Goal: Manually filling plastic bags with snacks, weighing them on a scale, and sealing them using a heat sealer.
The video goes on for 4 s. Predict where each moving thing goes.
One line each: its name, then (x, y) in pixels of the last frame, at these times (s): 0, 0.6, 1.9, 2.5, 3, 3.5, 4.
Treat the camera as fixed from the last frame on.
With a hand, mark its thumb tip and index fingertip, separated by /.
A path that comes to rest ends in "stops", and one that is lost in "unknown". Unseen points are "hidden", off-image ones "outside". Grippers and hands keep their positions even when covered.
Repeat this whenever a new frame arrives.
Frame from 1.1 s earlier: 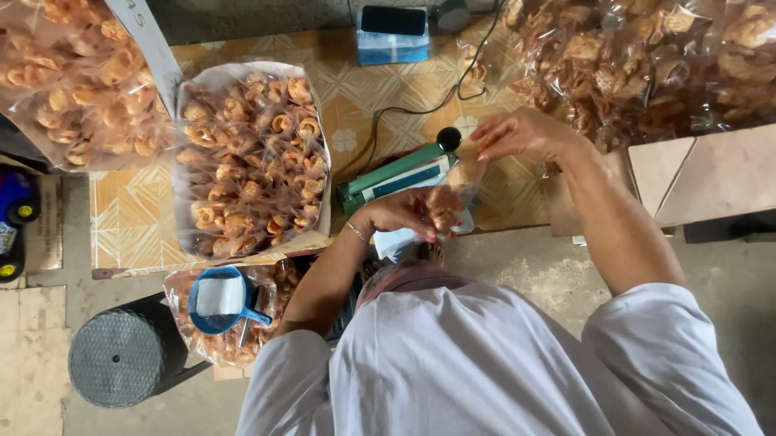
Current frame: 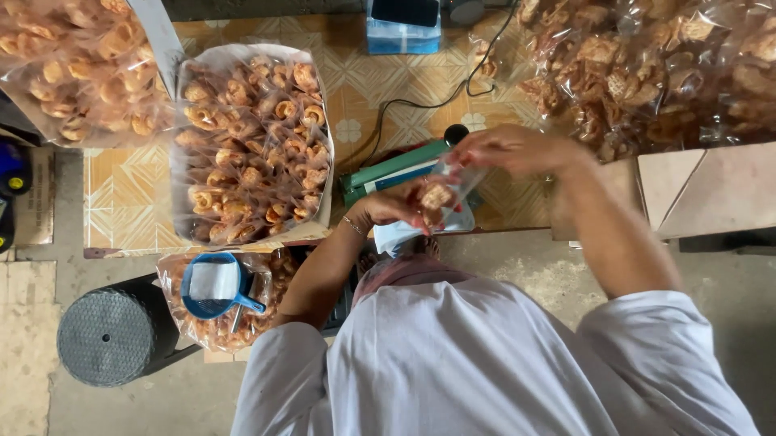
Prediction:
small clear plastic bag with a snack: (441, 195) (421, 193) (416, 199) (412, 210) (408, 216) stops
left hand: (422, 227)/(457, 180) (419, 228)/(419, 187) (189, 123)/(173, 102) (177, 163)/(164, 160) (167, 206)/(169, 201) (197, 211)/(199, 199) (217, 215)/(214, 210)
right hand: (472, 184)/(458, 177) (440, 206)/(439, 197) (436, 203)/(431, 199) (438, 212)/(431, 209) (430, 217)/(426, 215) (429, 220)/(427, 219) (430, 222)/(429, 222)

